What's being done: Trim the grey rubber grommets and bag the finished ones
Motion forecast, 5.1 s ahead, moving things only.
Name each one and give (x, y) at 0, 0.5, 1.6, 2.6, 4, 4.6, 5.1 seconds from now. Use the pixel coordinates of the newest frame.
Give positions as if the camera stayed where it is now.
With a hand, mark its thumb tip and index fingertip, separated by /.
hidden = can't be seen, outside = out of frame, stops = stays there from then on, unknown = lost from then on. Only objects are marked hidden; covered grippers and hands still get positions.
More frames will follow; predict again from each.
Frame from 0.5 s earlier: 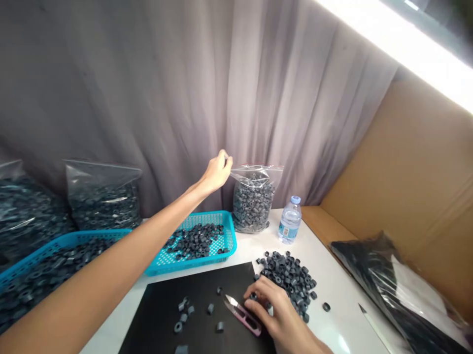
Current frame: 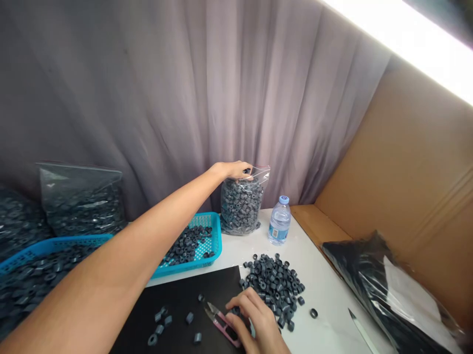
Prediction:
pink thread snips: (223, 325) (230, 324) (243, 329) stops
grey rubber grommet: hidden hidden outside (229, 345) outside outside outside
left hand: (252, 180)/(253, 176) (254, 172)/(256, 170) outside outside outside outside outside
right hand: (234, 317)/(226, 315) (228, 332)/(224, 327) outside outside/(223, 343) outside outside outside

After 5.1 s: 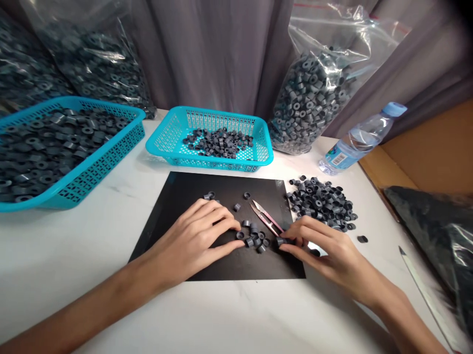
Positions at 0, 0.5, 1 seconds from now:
grey rubber grommet: (280, 242) (314, 228) hidden
left hand: (239, 241)/(239, 231) (267, 262)/(271, 224) (279, 254)/(279, 232)
right hand: (292, 247)/(284, 244) (322, 233)/(321, 235) (307, 240)/(299, 242)

